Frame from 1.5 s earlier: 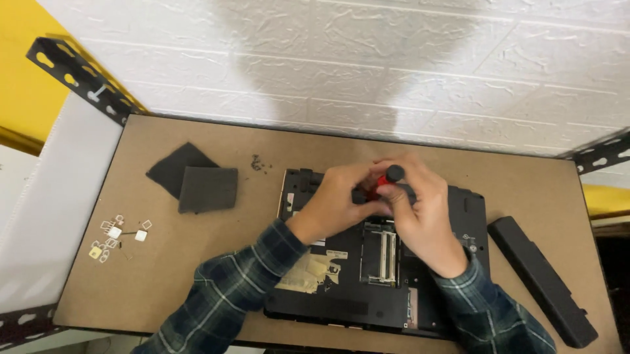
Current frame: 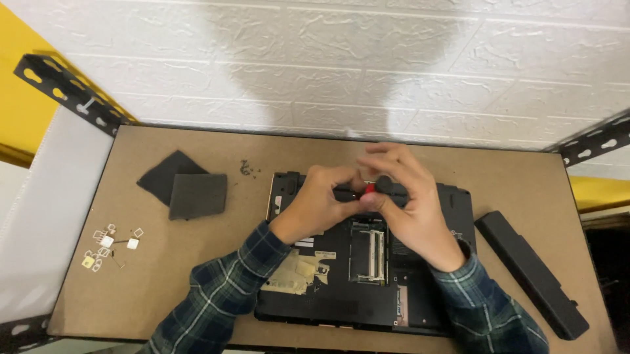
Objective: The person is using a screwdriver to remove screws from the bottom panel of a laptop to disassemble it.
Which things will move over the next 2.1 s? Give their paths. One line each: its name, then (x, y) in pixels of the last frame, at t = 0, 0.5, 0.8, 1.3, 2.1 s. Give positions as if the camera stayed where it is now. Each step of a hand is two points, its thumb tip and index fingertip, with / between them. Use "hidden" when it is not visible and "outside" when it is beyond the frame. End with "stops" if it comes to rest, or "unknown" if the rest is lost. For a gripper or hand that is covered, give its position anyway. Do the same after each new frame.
red and black screwdriver: (372, 189) (363, 190) (349, 174) (322, 154) (313, 154)
left hand: (376, 204)/(367, 192) (379, 225)/(376, 188) (365, 195)/(367, 184) (347, 179)/(346, 161) (332, 173)/(334, 164)
right hand: (358, 195)/(357, 159) (364, 190)/(352, 165) (393, 175)/(370, 146) (351, 208)/(349, 201) (348, 206)/(347, 209)

